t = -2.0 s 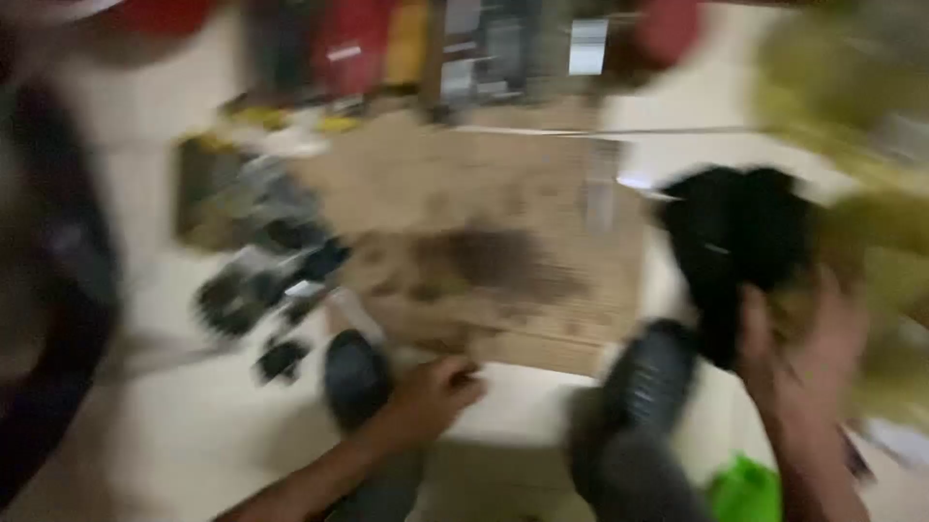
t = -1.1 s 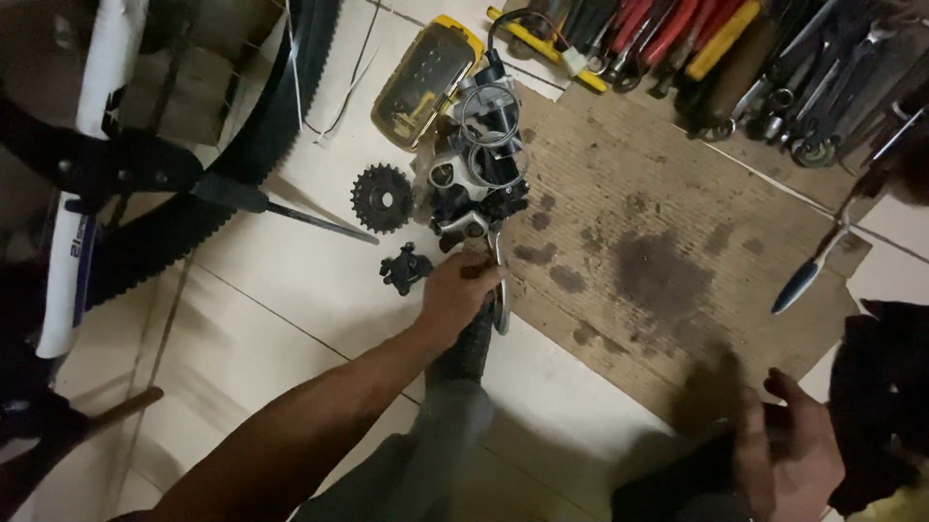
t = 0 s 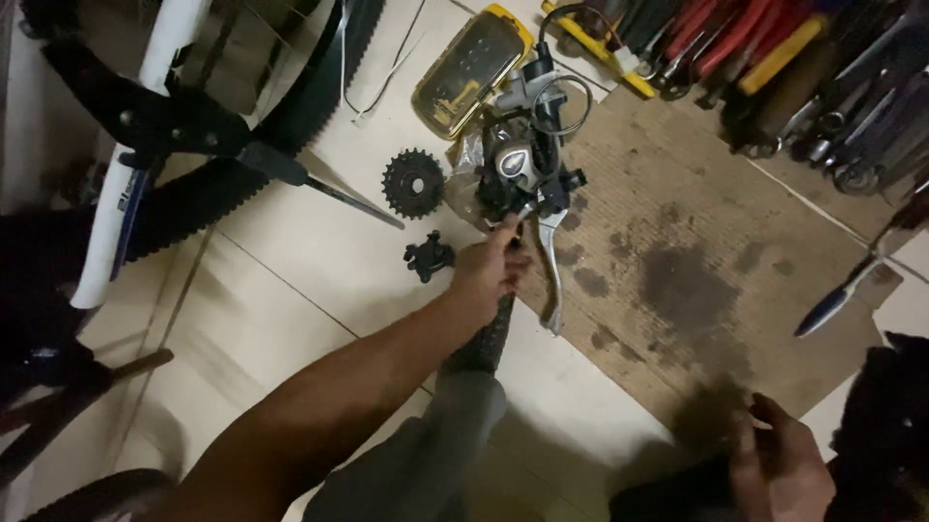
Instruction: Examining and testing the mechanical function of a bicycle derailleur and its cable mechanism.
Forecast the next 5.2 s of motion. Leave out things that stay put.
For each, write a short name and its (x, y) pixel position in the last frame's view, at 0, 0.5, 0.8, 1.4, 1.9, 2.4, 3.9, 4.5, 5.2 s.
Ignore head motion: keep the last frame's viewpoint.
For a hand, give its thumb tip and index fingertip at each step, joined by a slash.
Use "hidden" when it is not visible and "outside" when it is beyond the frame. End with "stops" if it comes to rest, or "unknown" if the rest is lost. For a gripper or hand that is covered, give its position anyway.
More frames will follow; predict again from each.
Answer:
silver and black gear shifter with cable: (512, 164) (512, 164) (512, 164) (517, 166) (526, 166) (529, 134) (711, 287) (704, 297) (728, 293)
left hand: (515, 217)/(524, 243) (511, 231)/(516, 248) (520, 218)/(504, 240) (530, 188)/(507, 192) (539, 183)/(507, 156) (506, 141)/(505, 121) (716, 301)/(703, 262) (658, 292)/(673, 294) (673, 279)/(724, 260)
right hand: (744, 414)/(755, 397) (730, 413)/(742, 397) (723, 412)/(735, 395) (725, 418)/(729, 397) (721, 415)/(732, 400) (718, 413)/(730, 395) (696, 318)/(717, 281) (678, 338)/(703, 306) (709, 345)/(740, 311)

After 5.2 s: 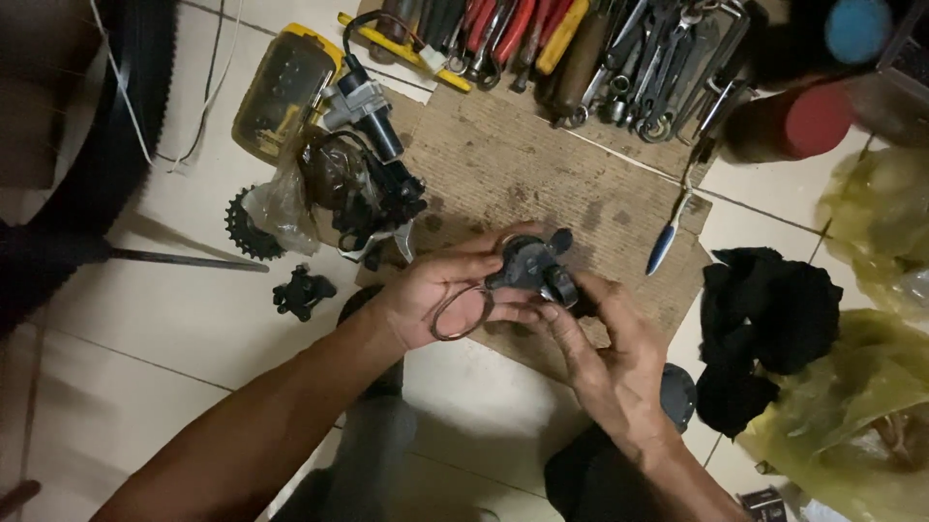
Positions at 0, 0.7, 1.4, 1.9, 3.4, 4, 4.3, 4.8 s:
silver and black gear shifter with cable: (534, 267) (572, 263) outside hidden hidden hidden hidden hidden
left hand: (500, 263)/(546, 231) (534, 245)/(573, 232) (747, 465)/(805, 413) unknown
right hand: (550, 313)/(568, 275) (589, 309)/(610, 273) unknown

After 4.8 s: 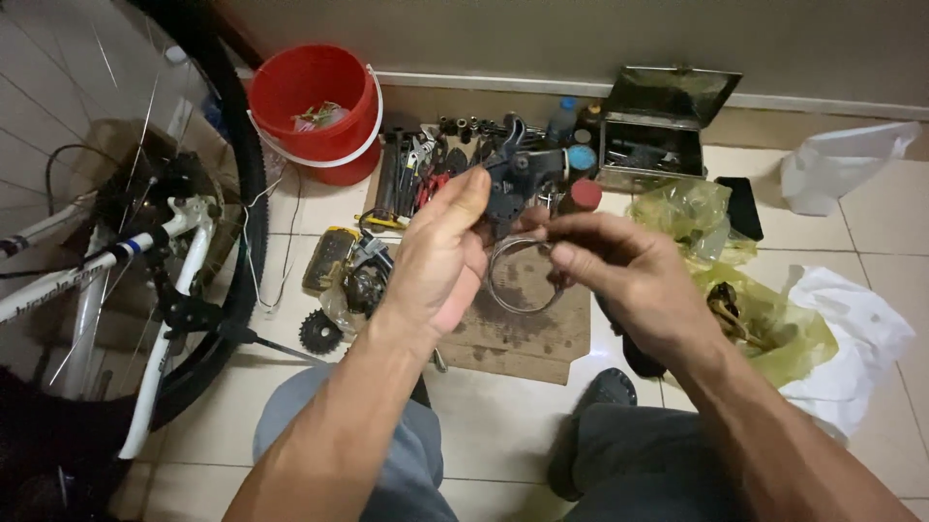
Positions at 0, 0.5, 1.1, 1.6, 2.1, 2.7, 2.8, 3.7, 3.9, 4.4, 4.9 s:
silver and black gear shifter with cable: (518, 174) (526, 194) (524, 192) (529, 196) (572, 245) (570, 246) (567, 248) (566, 259) (580, 257) (573, 257) (573, 263)
left hand: (482, 176)/(501, 168) (498, 193)/(498, 187) (500, 198)/(506, 197) (529, 230)/(504, 184) (535, 259)/(570, 216) (584, 299)/(562, 207) (581, 300)/(559, 210) (560, 275)/(543, 210) (577, 277)/(552, 228) (568, 270)/(542, 227) (564, 262)/(540, 220)
right hand: (557, 261)/(542, 233) (560, 250)/(550, 238) (576, 243)/(574, 235) (563, 247)/(571, 214) (626, 199)/(571, 202) (639, 219)/(589, 197) (634, 229)/(588, 200) (600, 205)/(543, 220) (626, 196)/(566, 203) (628, 190)/(573, 195) (614, 198)/(573, 211)

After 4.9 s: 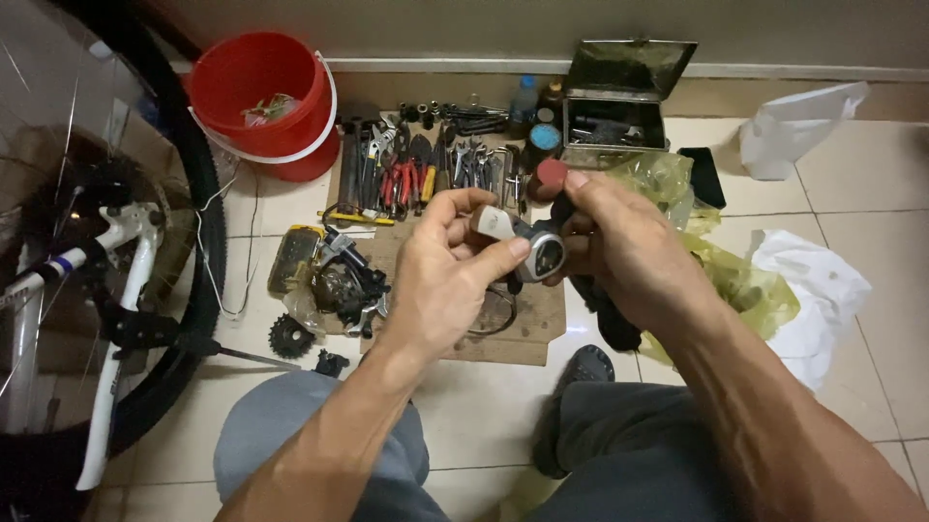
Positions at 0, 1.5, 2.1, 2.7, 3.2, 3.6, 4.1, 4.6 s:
silver and black gear shifter with cable: (534, 246) (541, 248) (543, 203) (543, 185) (508, 234) (522, 253) (514, 267) (555, 236)
left hand: (524, 246)/(498, 204) (530, 244)/(510, 200) (499, 215)/(480, 178) (481, 248)/(489, 214) (477, 238)/(487, 215) (483, 235)/(495, 215) (523, 246)/(524, 225) (504, 242)/(510, 242)
right hand: (570, 176)/(530, 193) (576, 183)/(542, 190) (564, 210)/(556, 167) (579, 182)/(577, 188) (528, 237)/(522, 229) (527, 239)/(524, 246) (532, 261)/(536, 266) (547, 240)/(550, 247)

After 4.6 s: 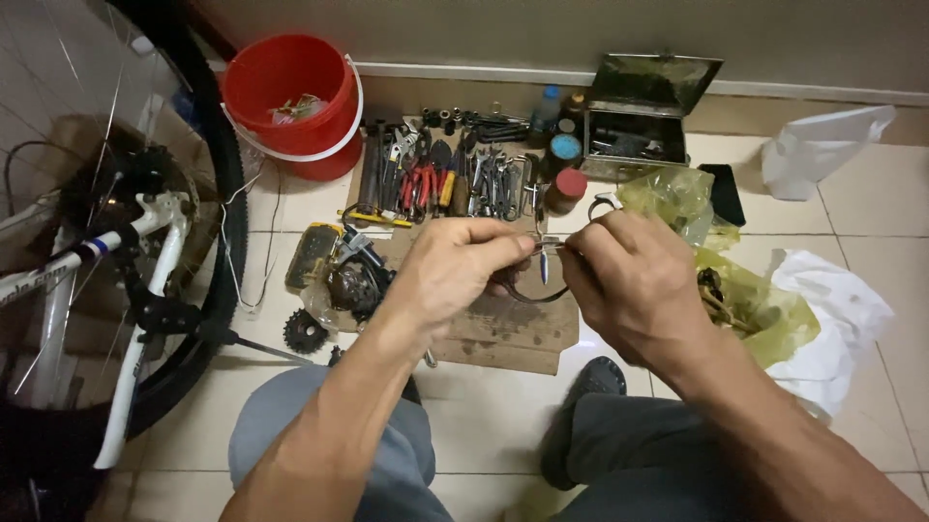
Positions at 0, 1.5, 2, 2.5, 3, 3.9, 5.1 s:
silver and black gear shifter with cable: (581, 239) (556, 299) (515, 332) (531, 352) (542, 328) (591, 276) (492, 356)
left hand: (531, 243)/(536, 244) (530, 252)/(553, 237) (548, 272)/(560, 246) (554, 254)/(552, 248) (530, 230)/(530, 224) (560, 256)/(572, 230) (563, 265)/(568, 276)
right hand: (572, 244)/(575, 251) (553, 277)/(547, 262) (555, 269)/(551, 264) (576, 255)/(583, 243) (569, 253)/(568, 255) (603, 256)/(597, 238) (591, 277)/(579, 271)

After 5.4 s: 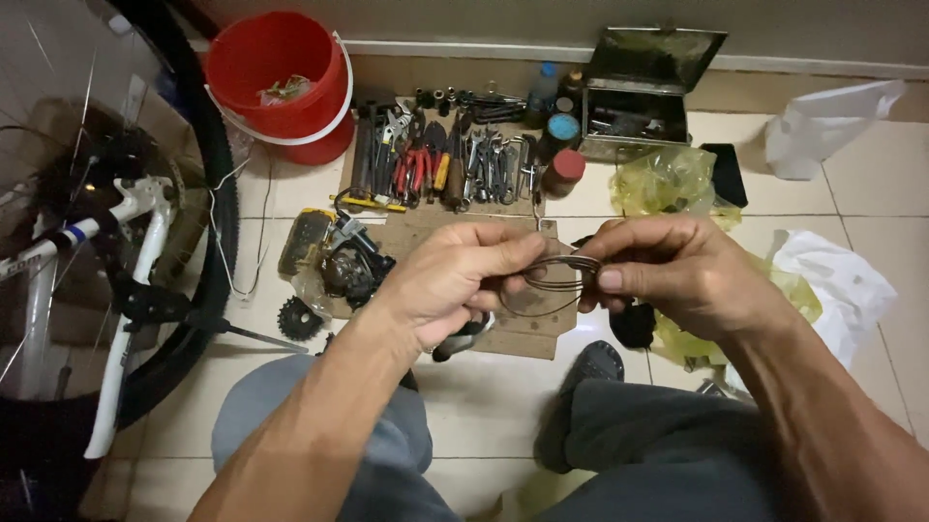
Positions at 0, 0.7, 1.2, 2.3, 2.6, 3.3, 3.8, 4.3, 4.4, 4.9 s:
silver and black gear shifter with cable: (464, 336) (483, 309) (458, 331) (450, 320) (432, 311) (491, 321) (472, 333) (479, 327) (480, 322) (470, 325)
left hand: (541, 246)/(556, 249) (524, 225)/(547, 227) (532, 237)/(544, 232) (460, 184)/(483, 206) (491, 192)/(512, 205) (357, 154)/(378, 150) (433, 293)/(454, 300) (457, 292)/(479, 305) (458, 289)/(481, 301) (509, 355)/(452, 289)
right hand: (603, 284)/(579, 269) (582, 247)/(577, 246) (609, 260)/(601, 230) (716, 227)/(754, 218) (615, 245)/(631, 181) (504, 357)/(509, 301) (503, 328)/(496, 269) (515, 309)/(498, 275) (515, 307)/(496, 269) (501, 322)/(485, 281)

